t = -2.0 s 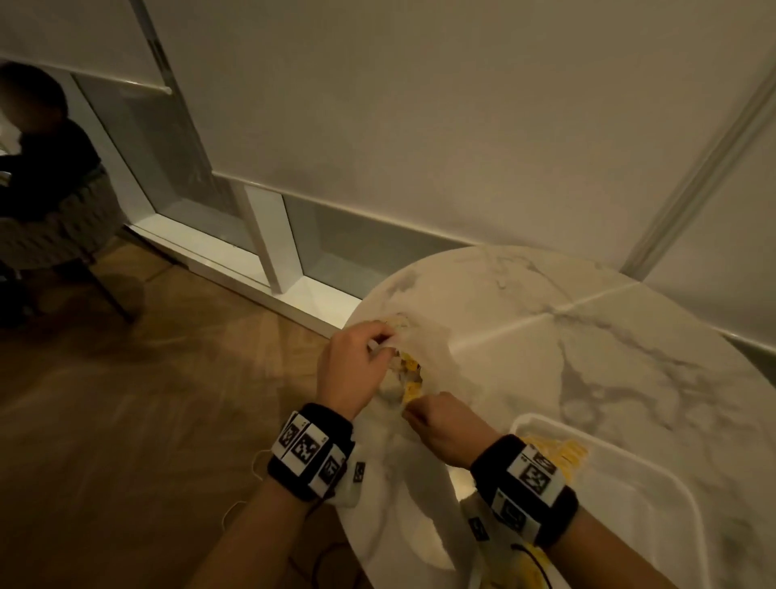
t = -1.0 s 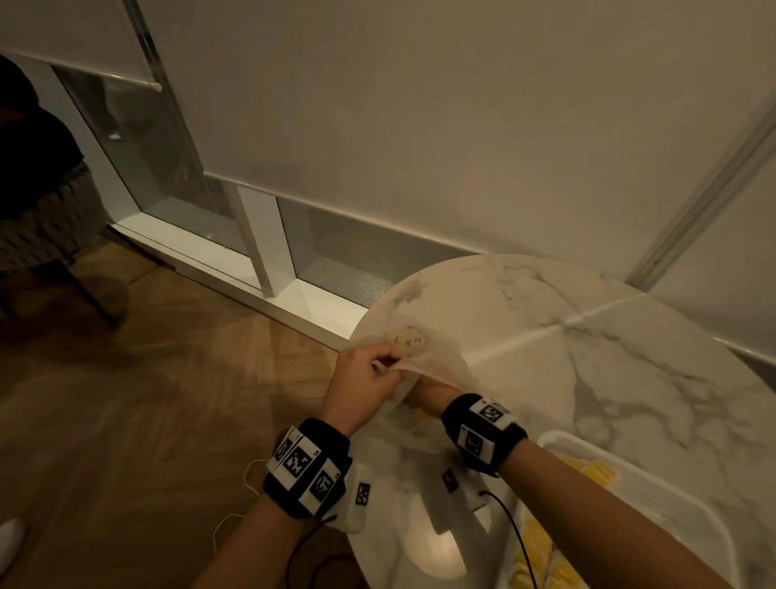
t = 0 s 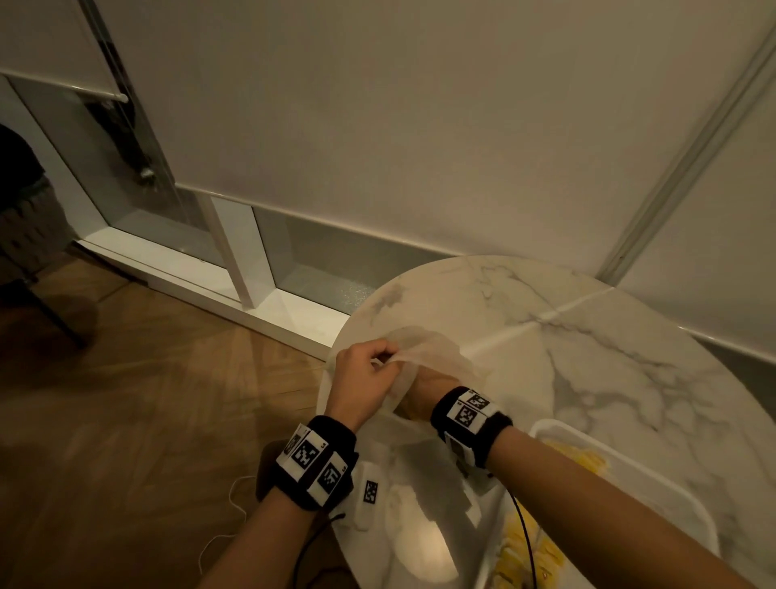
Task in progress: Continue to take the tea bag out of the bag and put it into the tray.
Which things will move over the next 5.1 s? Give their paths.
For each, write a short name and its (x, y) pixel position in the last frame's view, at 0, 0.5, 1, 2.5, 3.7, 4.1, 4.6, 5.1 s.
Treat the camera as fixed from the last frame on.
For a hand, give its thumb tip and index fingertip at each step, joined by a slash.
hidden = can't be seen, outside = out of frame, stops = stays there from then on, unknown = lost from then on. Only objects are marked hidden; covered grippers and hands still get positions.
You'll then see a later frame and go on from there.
clear plastic bag: (416, 370) (410, 373) (419, 383) (424, 399) stops
bunch of tea bags: hidden hidden (427, 396) outside outside outside outside outside
left hand: (402, 360)/(406, 359) (398, 366)/(406, 368) (409, 360)/(413, 362) outside outside outside (614, 579)/(616, 583) outside
right hand: (391, 373)/(389, 367) (392, 391)/(391, 394) (413, 405)/(417, 395) outside outside outside outside outside

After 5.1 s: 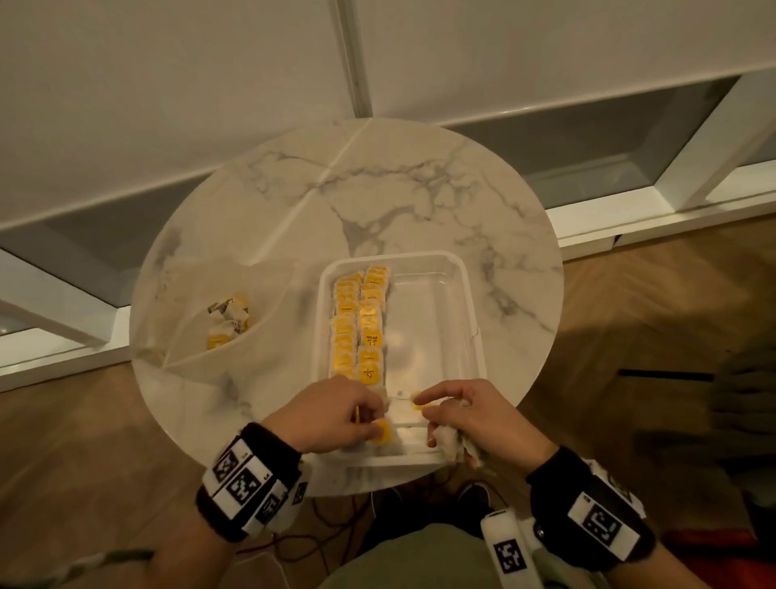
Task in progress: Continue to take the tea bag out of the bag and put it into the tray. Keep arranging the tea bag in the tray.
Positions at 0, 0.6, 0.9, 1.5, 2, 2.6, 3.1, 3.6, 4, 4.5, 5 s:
bunch of tea bags: (458, 446) (449, 458) (447, 459) (448, 459) (448, 459) (448, 437) (431, 416) (408, 388) (398, 386) hidden hidden
yellow-tagged tea bag: (381, 431) (377, 403) (374, 414) (381, 417) hidden hidden hidden hidden hidden hidden hidden
yellow-tagged tea bag: hidden hidden hidden hidden hidden hidden (384, 401) (370, 364) (360, 372) (356, 369) (358, 363)
left hand: (386, 429)/(370, 429) (379, 386)/(374, 383) (381, 386)/(372, 374) (383, 424)/(373, 428) (389, 406)/(385, 403) (395, 400)/(395, 401) (400, 395)/(394, 398) (366, 362)/(361, 365) (380, 380)/(381, 353) (365, 377)/(374, 371) (368, 359)/(370, 358)
right hand: (426, 407)/(417, 404) (426, 424)/(421, 429) (426, 424)/(422, 431) (426, 424)/(422, 431) (423, 426)/(419, 433) (418, 393)/(412, 411) (397, 360)/(385, 399) (378, 353)/(389, 370) (363, 347)/(377, 369) (362, 358)/(368, 359) (365, 357)/(367, 353)

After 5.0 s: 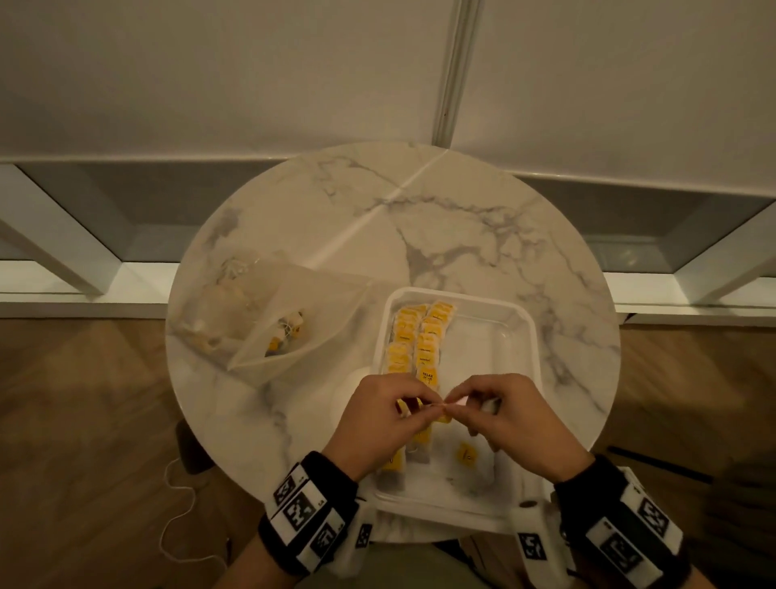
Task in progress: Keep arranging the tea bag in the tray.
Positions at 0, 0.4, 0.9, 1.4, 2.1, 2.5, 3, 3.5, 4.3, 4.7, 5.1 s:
bunch of tea bags: hidden hidden hidden hidden hidden (506, 469) (479, 443) (471, 473) hidden hidden hidden
yellow-tagged tea bag: (439, 413) (454, 420) (433, 475) (435, 449) hidden hidden (427, 438) hidden hidden hidden hidden
yellow-tagged tea bag: hidden hidden hidden hidden hidden hidden hidden (419, 436) (456, 439) (466, 442) (446, 439)
left hand: (443, 408)/(444, 407) (449, 412)/(449, 408) (432, 465)/(432, 460) (437, 428)/(430, 422) (441, 452)/(435, 451) (466, 446)/(451, 447) (440, 510)/(436, 484) (438, 439)/(437, 426) (425, 425)/(424, 422) (458, 448)/(456, 412) (448, 433)/(447, 407)
right hand: (445, 407)/(445, 402) (444, 434)/(449, 445) (463, 450)/(460, 448) (472, 460)/(465, 460) (475, 466)/(466, 465) (484, 424)/(471, 431) (469, 442)/(449, 432) (427, 447)/(416, 425) (466, 439)/(463, 426) (464, 440)/(457, 433) (440, 443)/(450, 420)

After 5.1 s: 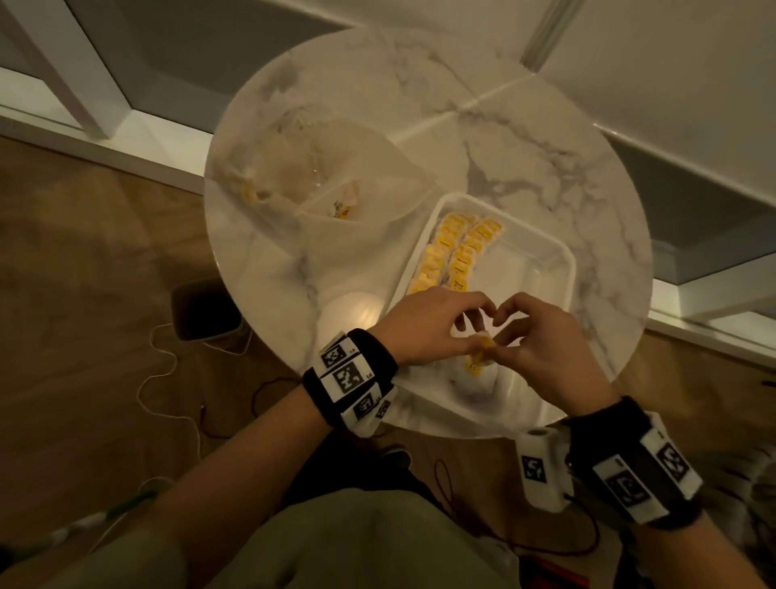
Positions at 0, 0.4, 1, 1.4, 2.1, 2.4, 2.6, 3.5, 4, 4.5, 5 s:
yellow-tagged tea bag: (481, 349) (455, 350) (432, 356) (435, 350) stops
yellow-tagged tea bag: hidden hidden hidden hidden hidden hidden hidden (495, 325) (508, 299) (485, 330) (458, 351)
left hand: (491, 341)/(494, 319) (462, 341)/(465, 337) (403, 319)/(408, 280) (405, 317)/(409, 279) (399, 315)/(408, 272) (404, 315)/(405, 269) (411, 298)/(412, 277) (469, 317)/(466, 325) (441, 291)/(445, 294) (480, 305)/(479, 306) (437, 313)/(441, 312)
right hand: (479, 349)/(498, 329) (459, 350)/(464, 349) (430, 357)/(435, 351) (434, 348)/(461, 346) (423, 354)/(467, 356) (429, 338)/(462, 352) (461, 273)/(462, 303) (523, 321)/(517, 287) (504, 293)/(512, 294) (490, 308)/(489, 305) (455, 360)/(478, 375)

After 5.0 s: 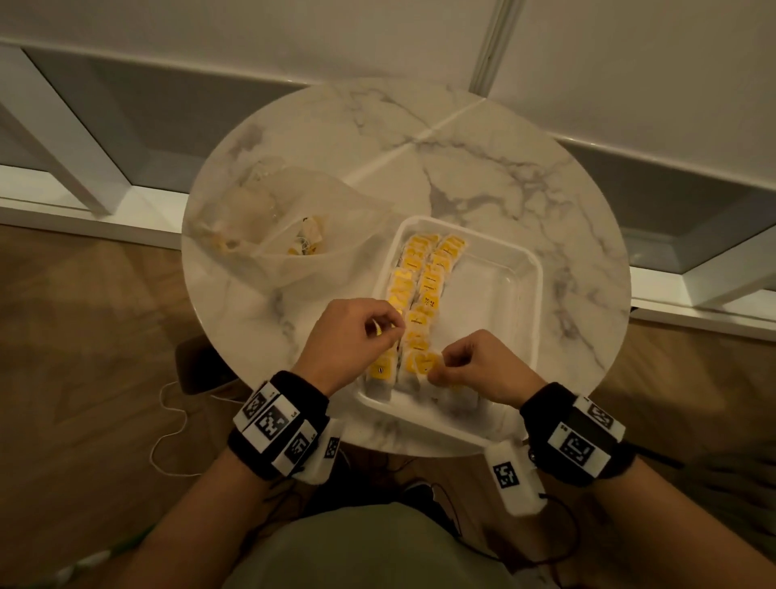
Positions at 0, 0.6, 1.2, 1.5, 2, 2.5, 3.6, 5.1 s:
clear plastic bag: (289, 225) (289, 225) (289, 225) (289, 225) (288, 196) (273, 199) (299, 207) (291, 224)
yellow-tagged tea bag: (428, 366) (416, 383) stops
bunch of tea bags: hidden hidden hidden hidden hidden hidden (315, 200) (499, 312)
left hand: (403, 332)/(405, 330) (377, 344)/(382, 340) (374, 342)/(381, 342) (347, 270)/(348, 265) (261, 178)/(258, 180) (259, 200)/(254, 200) (277, 177)/(271, 151) (504, 313)/(504, 309)
right hand: (430, 376)/(451, 388) (410, 396)/(431, 392) (410, 386)/(425, 401) (411, 384)/(434, 400) (280, 222)/(264, 217) (262, 232)/(262, 226) (310, 179)/(299, 178) (487, 295)/(471, 295)

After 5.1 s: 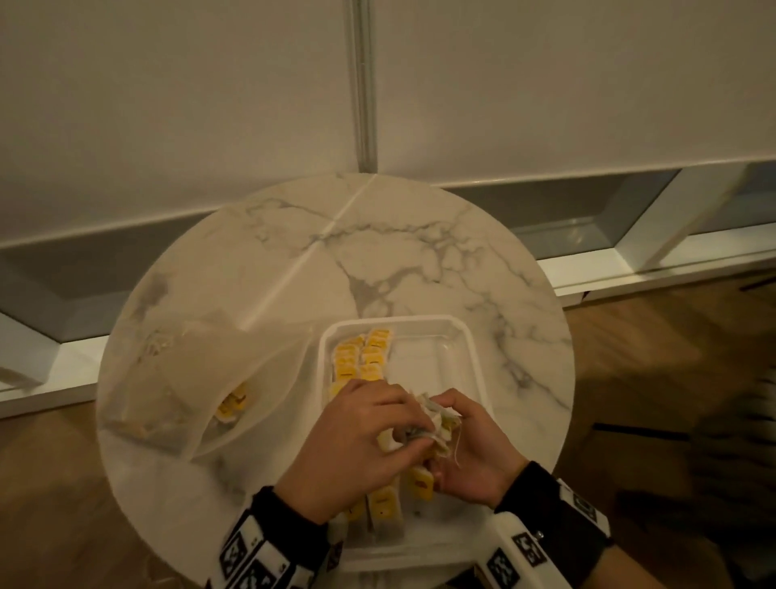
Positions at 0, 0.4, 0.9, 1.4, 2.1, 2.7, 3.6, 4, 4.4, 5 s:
clear plastic bag: (204, 383) (204, 383) (204, 383) (204, 383) (204, 383) (204, 383) (199, 393) (209, 407) stops
bunch of tea bags: (434, 427) (463, 425) (496, 406) (502, 417) (493, 439) (487, 444) (479, 449) (451, 440) (457, 438) (482, 391)
yellow-tagged tea bag: hidden (398, 360) (389, 334) (410, 341) (405, 343) (399, 341) (392, 362) stops
left hand: (435, 438)/(435, 431) (391, 361)/(390, 355) (384, 343)/(397, 331) (419, 336)/(410, 341) (400, 327)/(397, 330) (398, 327)/(395, 319) (277, 415)/(273, 404) (412, 403)/(415, 397) (445, 417)/(442, 419) (465, 437)/(472, 423)
right hand: (421, 404)/(404, 412) (454, 409)/(448, 416) (483, 387)/(486, 396) (488, 403)/(494, 420) (479, 426)/(486, 443) (472, 432)/(476, 445) (468, 446)/(475, 456) (442, 435)/(440, 446) (452, 424)/(437, 443) (475, 378)/(470, 385)

